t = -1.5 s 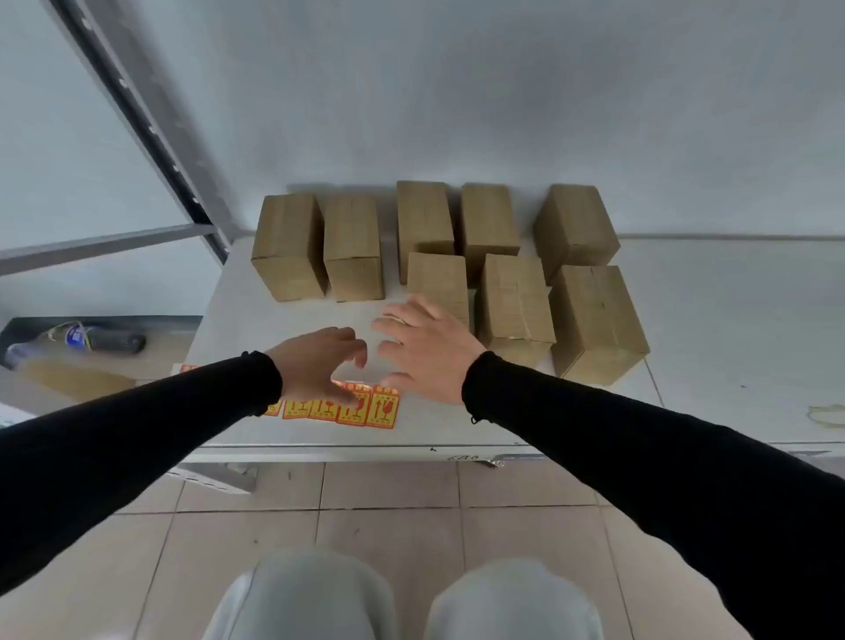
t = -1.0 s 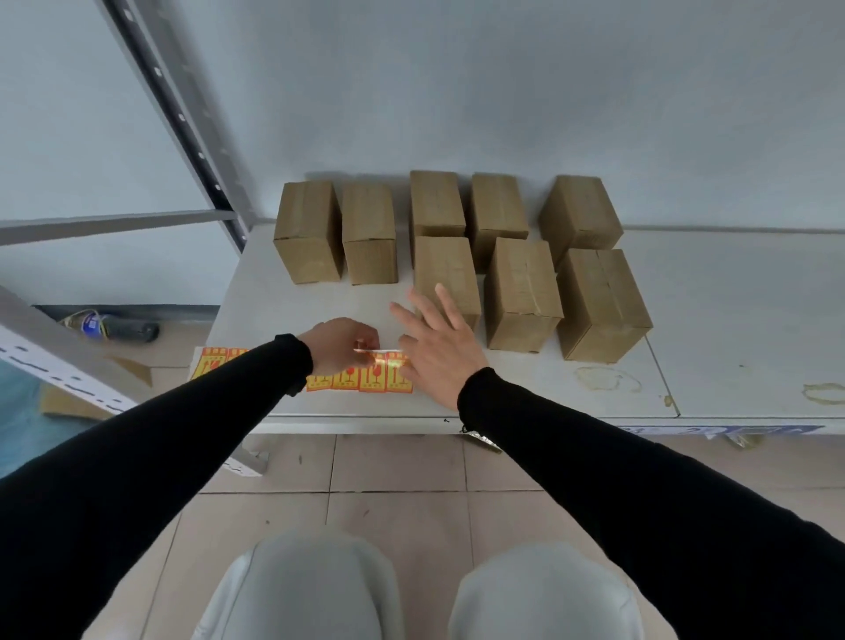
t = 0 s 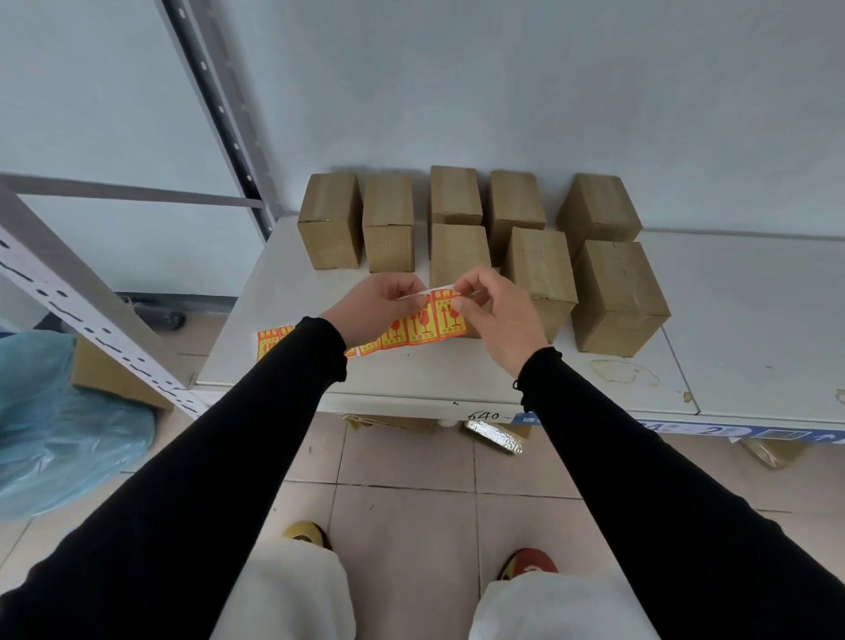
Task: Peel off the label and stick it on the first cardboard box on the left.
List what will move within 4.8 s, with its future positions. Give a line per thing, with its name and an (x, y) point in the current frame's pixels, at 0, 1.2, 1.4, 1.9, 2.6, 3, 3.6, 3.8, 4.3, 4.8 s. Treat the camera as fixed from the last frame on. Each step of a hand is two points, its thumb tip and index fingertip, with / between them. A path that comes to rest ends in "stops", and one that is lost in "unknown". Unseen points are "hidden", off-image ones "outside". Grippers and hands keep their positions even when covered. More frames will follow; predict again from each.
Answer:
strip of yellow fragile labels: (360, 343) (316, 347) stops
yellow and red fragile label: (450, 314) (392, 236) (374, 220) (327, 172) (327, 190) stops
yellow and red fragile label: (421, 321) (379, 351) stops
yellow and red fragile label: (392, 333) (353, 348) stops
yellow and red fragile label: (367, 344) (328, 347) stops
left hand: (425, 296)/(429, 313) (384, 241)/(384, 258) (368, 233)/(365, 242) (316, 183)/(318, 193) (318, 197)/(315, 205) (321, 198)/(317, 207) (326, 198)/(315, 189) (327, 199)/(324, 187) (314, 191)/(316, 178) (343, 298)/(349, 284)
right hand: (454, 297)/(458, 298) (405, 217)/(405, 222) (391, 199)/(390, 205) (342, 156)/(341, 160) (339, 173)/(340, 179) (339, 174)/(340, 180) (353, 174)/(343, 177) (341, 183)/(344, 186) (354, 177)/(354, 168) (371, 285)/(366, 275)

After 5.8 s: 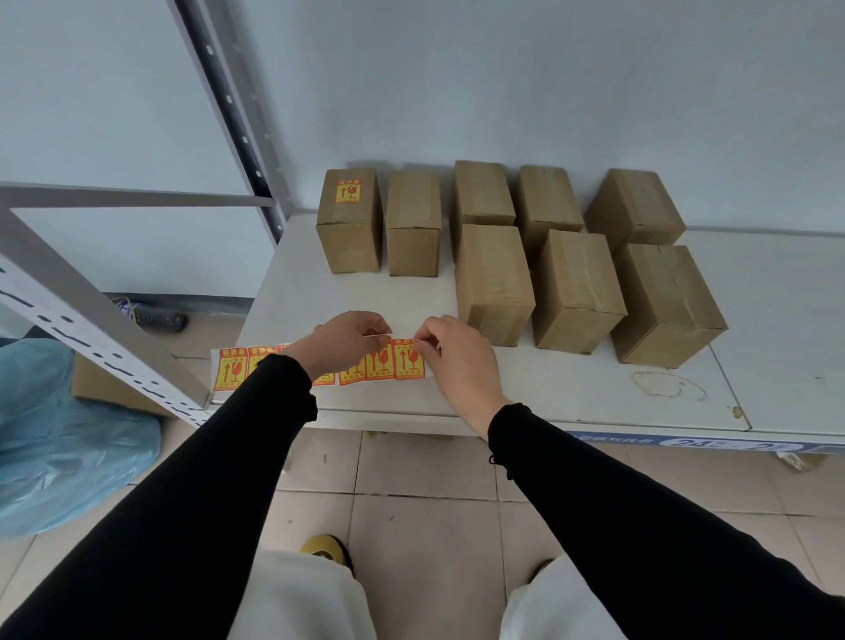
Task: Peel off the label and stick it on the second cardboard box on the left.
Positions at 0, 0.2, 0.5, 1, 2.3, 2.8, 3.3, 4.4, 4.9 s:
yellow and red fragile label: (409, 359) (409, 355) (424, 329) (441, 283) (416, 191) stops
left hand: (386, 336)/(389, 344) (383, 334)/(387, 343) (391, 330)/(393, 320) (422, 294)/(420, 301) (398, 206)/(398, 196) (394, 206)/(392, 195) (399, 207)/(397, 203) (371, 202)/(384, 201) (363, 339)/(364, 320)
right hand: (416, 340)/(417, 347) (417, 336)/(420, 344) (435, 312)/(437, 318) (461, 268)/(458, 274) (427, 174)/(428, 177) (425, 179)/(426, 183) (435, 174)/(430, 175) (441, 200)/(433, 192) (408, 333)/(404, 325)

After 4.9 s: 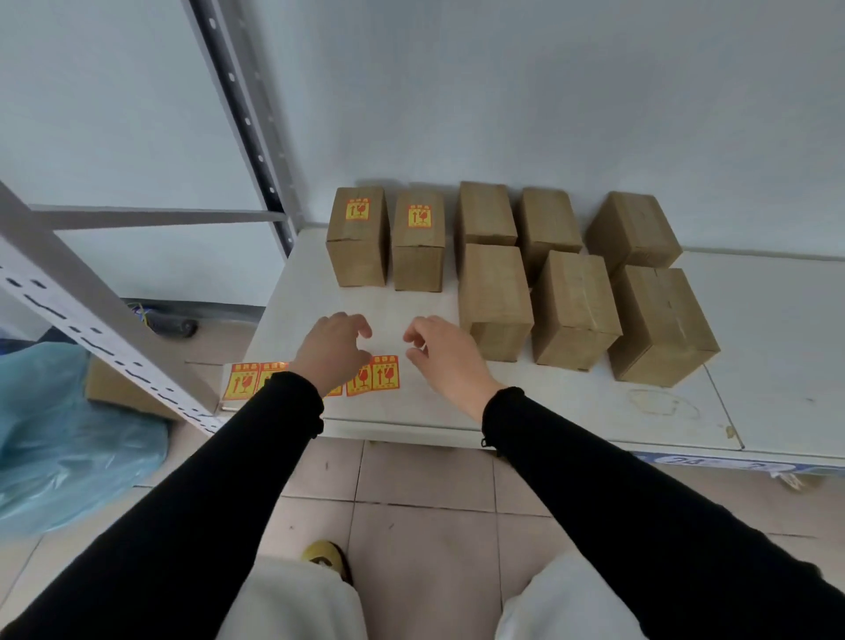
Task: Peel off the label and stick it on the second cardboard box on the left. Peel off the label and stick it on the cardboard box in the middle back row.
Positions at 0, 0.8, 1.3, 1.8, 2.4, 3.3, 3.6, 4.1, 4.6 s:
yellow and red fragile label: (385, 372) (391, 376) (410, 358) (456, 300) (506, 214) (493, 204) (489, 206) stops
yellow and red fragile label: (334, 391) (334, 392) (338, 393) (341, 385) (345, 376) stops
left hand: (368, 351)/(369, 333) (372, 355)/(375, 360) (368, 347)/(373, 354) (441, 300)/(429, 317) (492, 226)/(487, 236) (482, 207)/(483, 212) (478, 209)/(479, 211) (476, 211)/(476, 211) (475, 216)/(470, 213)
right hand: (412, 346)/(408, 339) (405, 357)/(405, 365) (426, 334)/(426, 343) (480, 278)/(479, 288) (526, 193)/(522, 200) (502, 186)/(503, 191) (497, 187)/(499, 194) (494, 192)/(496, 197) (506, 192)/(500, 191)

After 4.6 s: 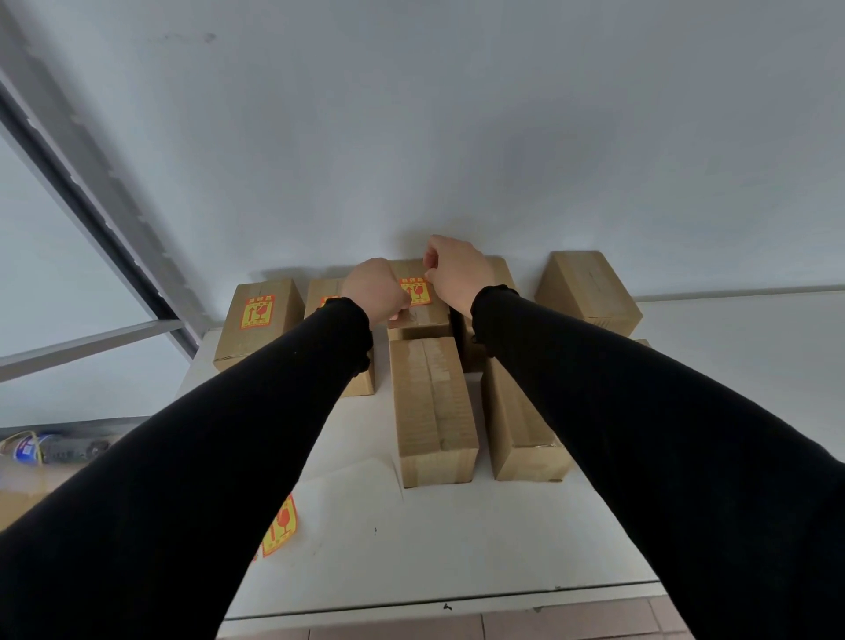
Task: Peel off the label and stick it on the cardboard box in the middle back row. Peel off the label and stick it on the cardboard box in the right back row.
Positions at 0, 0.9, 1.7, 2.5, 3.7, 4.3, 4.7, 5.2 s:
strip of yellow fragile labels: (264, 538) (264, 538) (264, 538) (260, 535) (380, 501) stops
yellow and red fragile label: (280, 527) (280, 527) (280, 527) (279, 527) (374, 403) (495, 264) (495, 272) (491, 285)
left hand: (401, 301)/(396, 297) (368, 297)/(380, 284) (238, 522)/(242, 492) (242, 500)/(252, 500) (354, 422)/(348, 432) (483, 277)/(477, 292) (476, 285)/(472, 289) (474, 290)/(471, 293)
right hand: (435, 268)/(428, 268) (440, 281)/(431, 275) (301, 496)/(292, 486) (292, 504)/(287, 506) (401, 371)/(396, 382) (512, 243)/(510, 248) (507, 257)/(507, 260) (501, 267)/(504, 273)

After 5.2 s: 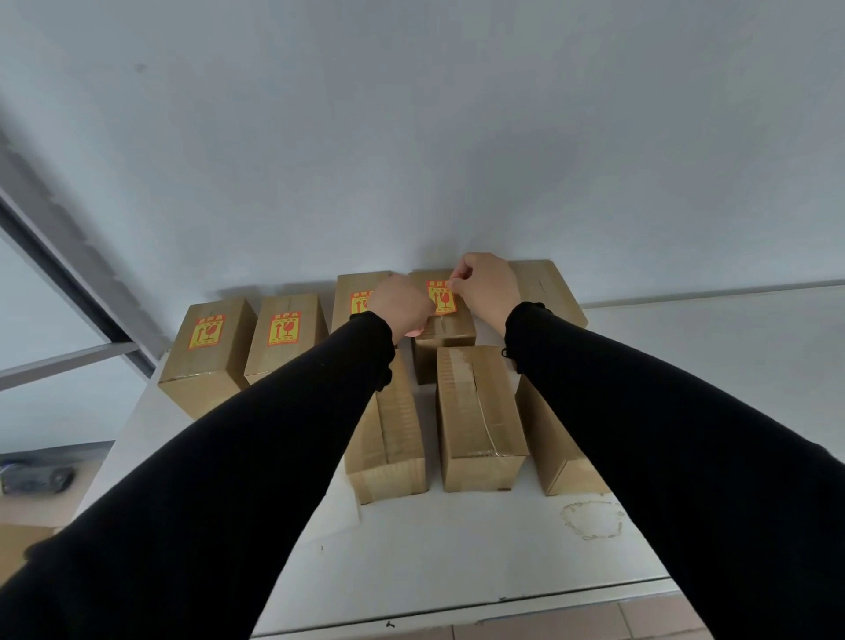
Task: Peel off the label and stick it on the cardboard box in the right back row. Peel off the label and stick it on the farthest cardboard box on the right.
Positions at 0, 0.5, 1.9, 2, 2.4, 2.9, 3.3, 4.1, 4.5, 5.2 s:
strip of yellow fragile labels: (325, 519) (325, 519) (325, 519) (325, 519) (325, 519) (325, 519) (325, 519) (197, 569) (210, 565) outside
yellow and red fragile label: (188, 558) (188, 558) (188, 558) (188, 558) (188, 558) (188, 558) (188, 558) (191, 563) (175, 560) (300, 417)
left hand: (425, 302)/(422, 305) (425, 298)/(421, 317) (423, 303)/(425, 294) (413, 295)/(419, 280) (318, 321)/(335, 317) (169, 533)/(182, 504) (155, 554)/(161, 520) (163, 527)/(170, 530) (155, 528)/(168, 528) (281, 427)/(285, 439)
right hand: (452, 279)/(454, 284) (450, 281)/(449, 285) (452, 305)/(448, 296) (455, 296)/(450, 280) (402, 331)/(392, 335) (224, 540)/(217, 525) (211, 543)/(215, 522) (203, 528)/(207, 536) (213, 520)/(217, 533) (336, 373)/(327, 376)

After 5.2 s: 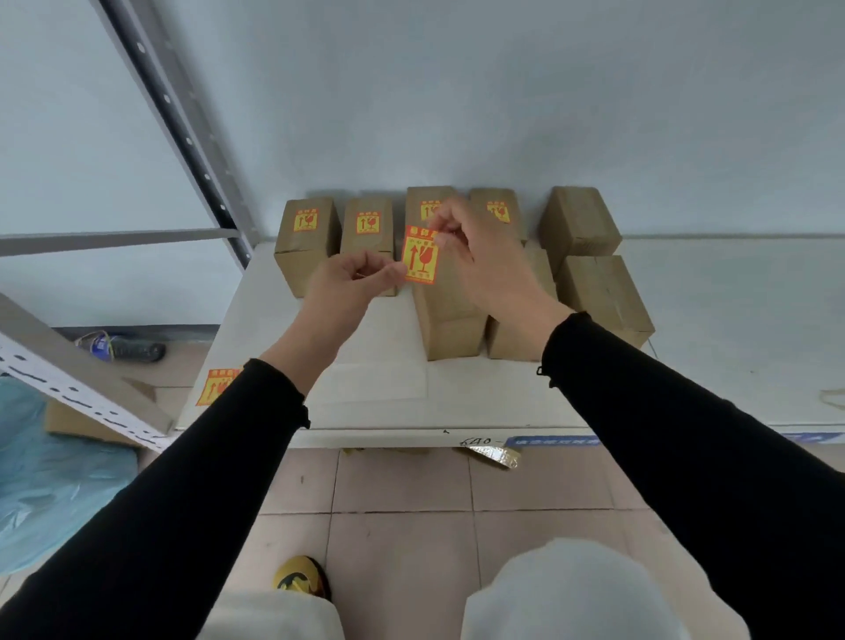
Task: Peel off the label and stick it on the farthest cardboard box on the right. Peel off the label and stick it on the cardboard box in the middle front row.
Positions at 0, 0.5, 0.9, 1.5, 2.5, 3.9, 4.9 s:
yellow and red fragile label: (420, 255) (590, 179) (605, 179) (591, 206) stops
left hand: (405, 262)/(401, 276) (571, 194)/(569, 207) (583, 202)/(588, 204) (577, 218)/(579, 214) (580, 216)/(574, 217) (576, 217)/(582, 211) (302, 352)/(309, 339)
right hand: (442, 232)/(436, 233) (606, 166)/(607, 165) (618, 165)/(615, 169) (598, 194)/(598, 198) (602, 197)/(600, 190) (612, 206)/(594, 196) (367, 336)/(354, 317)

